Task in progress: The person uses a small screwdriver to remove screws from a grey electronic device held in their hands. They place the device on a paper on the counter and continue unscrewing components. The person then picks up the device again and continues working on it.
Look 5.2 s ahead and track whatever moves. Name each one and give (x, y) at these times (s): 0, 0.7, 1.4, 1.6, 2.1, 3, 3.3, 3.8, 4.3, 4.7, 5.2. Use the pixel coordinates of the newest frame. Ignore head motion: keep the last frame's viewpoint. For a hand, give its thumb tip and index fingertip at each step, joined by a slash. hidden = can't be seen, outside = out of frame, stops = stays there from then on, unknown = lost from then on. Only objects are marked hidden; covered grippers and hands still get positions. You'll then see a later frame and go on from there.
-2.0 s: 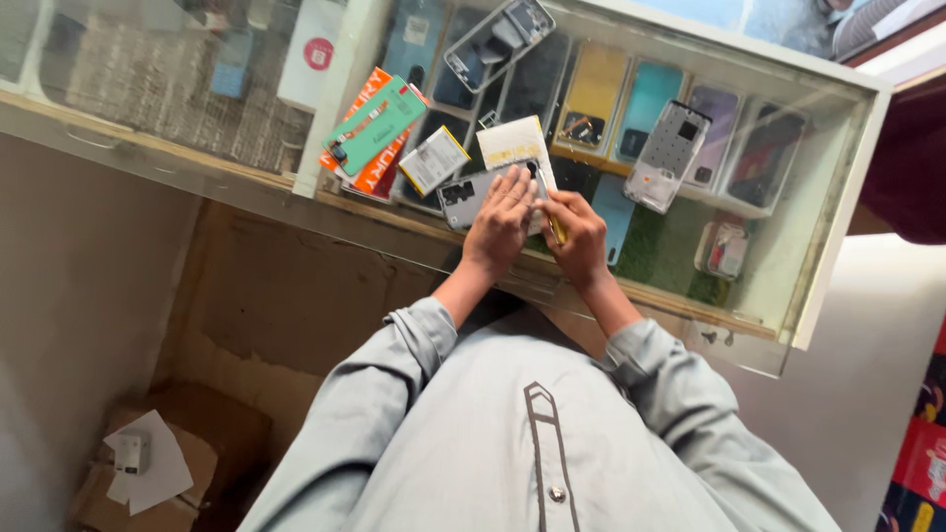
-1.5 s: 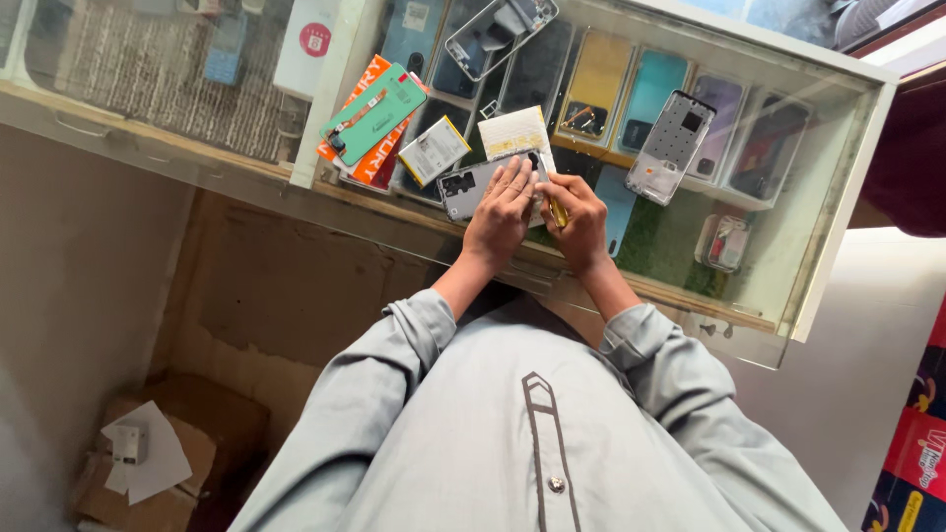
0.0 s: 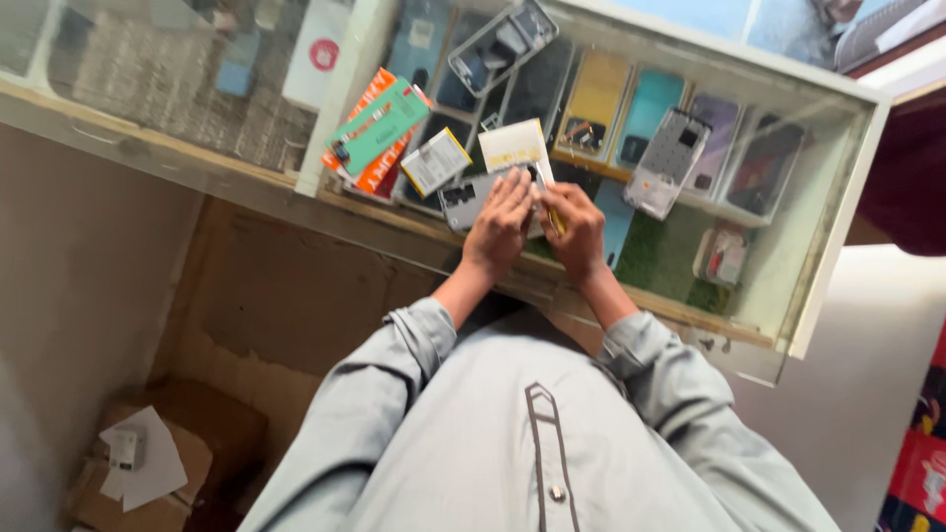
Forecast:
small yellow-handled tool: (554, 219) (556, 213) (553, 216) (556, 218) (551, 211) (558, 227) (560, 229) (555, 225) (562, 235) (576, 218) (614, 215)
left hand: (530, 207)/(533, 185) (528, 206)/(531, 179) (530, 207)/(531, 181) (528, 205)/(532, 177) (528, 205)/(530, 180) (528, 204)/(530, 176) (526, 203)/(531, 176) (528, 203)/(531, 177) (530, 202)/(532, 177) (531, 203)/(532, 177) (531, 215)/(518, 164)
right hand: (542, 206)/(541, 190) (544, 204)/(541, 187) (543, 210)/(541, 195) (544, 209)/(540, 191) (542, 209)/(540, 193) (546, 212)/(540, 196) (546, 210)/(542, 195) (547, 220)/(545, 205) (549, 223)/(547, 206) (567, 210)/(572, 193) (590, 209)/(621, 225)

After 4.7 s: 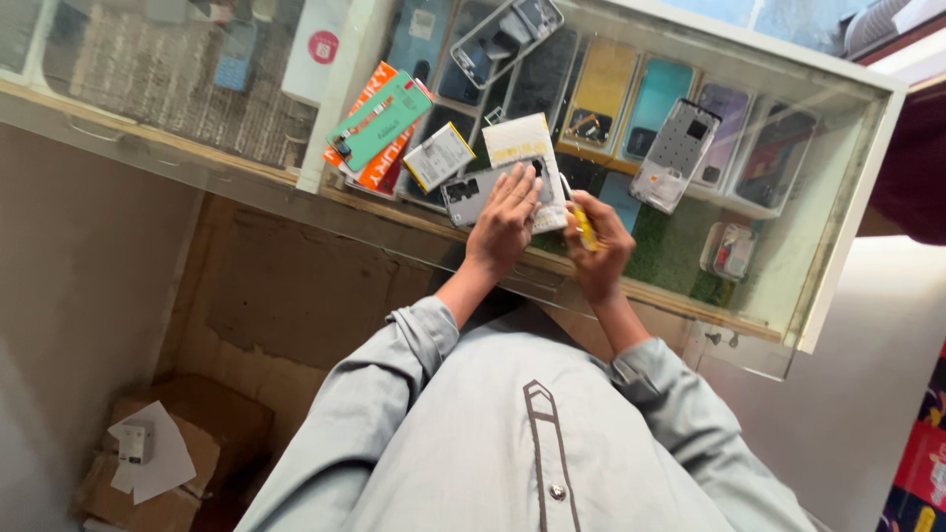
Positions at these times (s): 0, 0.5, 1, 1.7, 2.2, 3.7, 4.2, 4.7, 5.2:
grey phone back cover: (494, 192) (499, 201) (494, 215) (504, 232) (498, 236) stops
small yellow-handled tool: (582, 222) (621, 217) hidden hidden hidden hidden hidden hidden hidden
left hand: (536, 206)/(537, 179) (537, 219)/(523, 167) (527, 211)/(512, 180) (536, 208)/(529, 208) (532, 212)/(527, 213) stops
right hand: (573, 214)/(578, 197) (596, 212)/(628, 228) (575, 207)/(578, 193) (556, 195)/(554, 219) (548, 194)/(541, 200) (562, 187)/(564, 187) (541, 180)/(543, 203) (551, 199)/(542, 206) (580, 157)/(580, 186)

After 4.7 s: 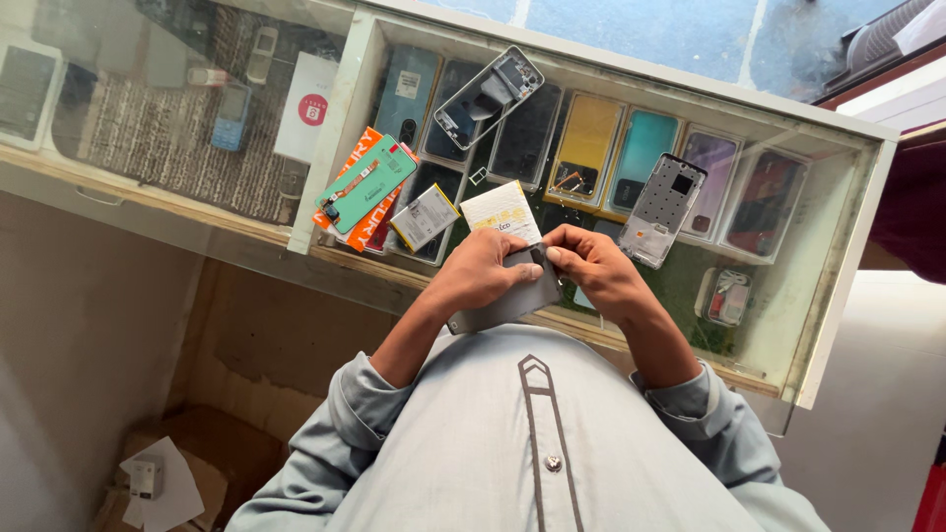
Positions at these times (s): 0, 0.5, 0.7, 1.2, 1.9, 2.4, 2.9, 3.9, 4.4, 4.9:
grey phone back cover: (500, 290) (500, 289) (500, 283) (501, 281) (501, 284) (501, 286) (502, 289) (497, 295) (514, 266) (497, 218)
left hand: (536, 272)/(532, 269) (534, 270)/(529, 267) (533, 260)/(534, 254) (530, 258)/(525, 254) (533, 260)/(530, 252) (534, 262)/(529, 257) (533, 263)/(530, 255) (534, 281)/(528, 272) (489, 235)/(482, 232) (532, 245)/(530, 245)
right hand: (548, 250)/(539, 255) (574, 210)/(575, 236) (570, 232)/(577, 216) (542, 235)/(542, 255) (543, 236)/(545, 257) (550, 244)/(550, 256) (540, 239)/(545, 258) (558, 244)/(560, 232) (581, 241)/(570, 245) (561, 244)/(553, 258)

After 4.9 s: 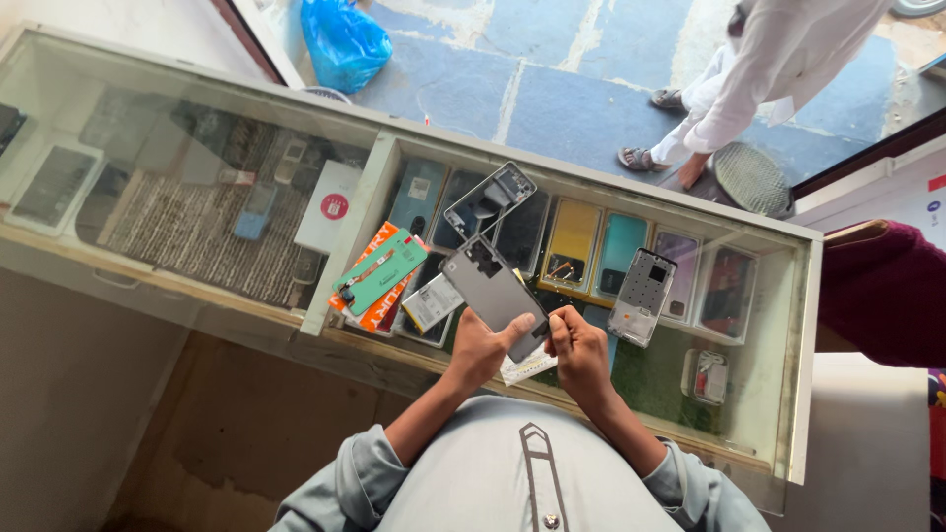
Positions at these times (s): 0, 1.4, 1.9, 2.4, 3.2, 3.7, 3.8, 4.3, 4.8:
right hand: (554, 318)/(548, 332) (536, 331)/(528, 336) (539, 325)/(531, 332) (535, 328)/(548, 336) (540, 325)/(531, 335) (545, 329)/(551, 336) (538, 332)/(551, 337) (535, 336)/(543, 337) (537, 338)/(539, 335)

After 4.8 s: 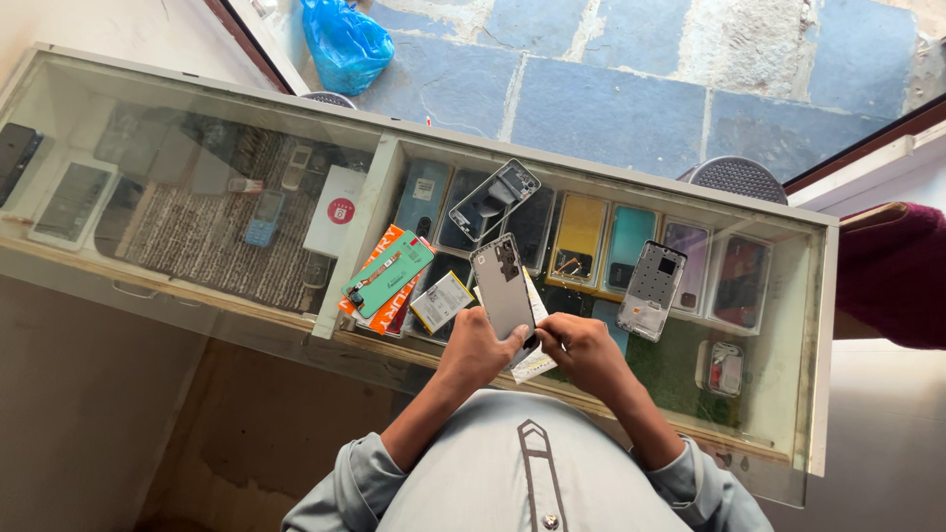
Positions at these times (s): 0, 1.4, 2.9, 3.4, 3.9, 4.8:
left hand: (524, 327)/(518, 324) (537, 331)/(532, 317) stops
right hand: (538, 335)/(540, 332) (575, 314)/(584, 289) (551, 313)/(556, 344) (553, 317)/(553, 335) (556, 322)/(551, 336) (549, 310)/(548, 330)

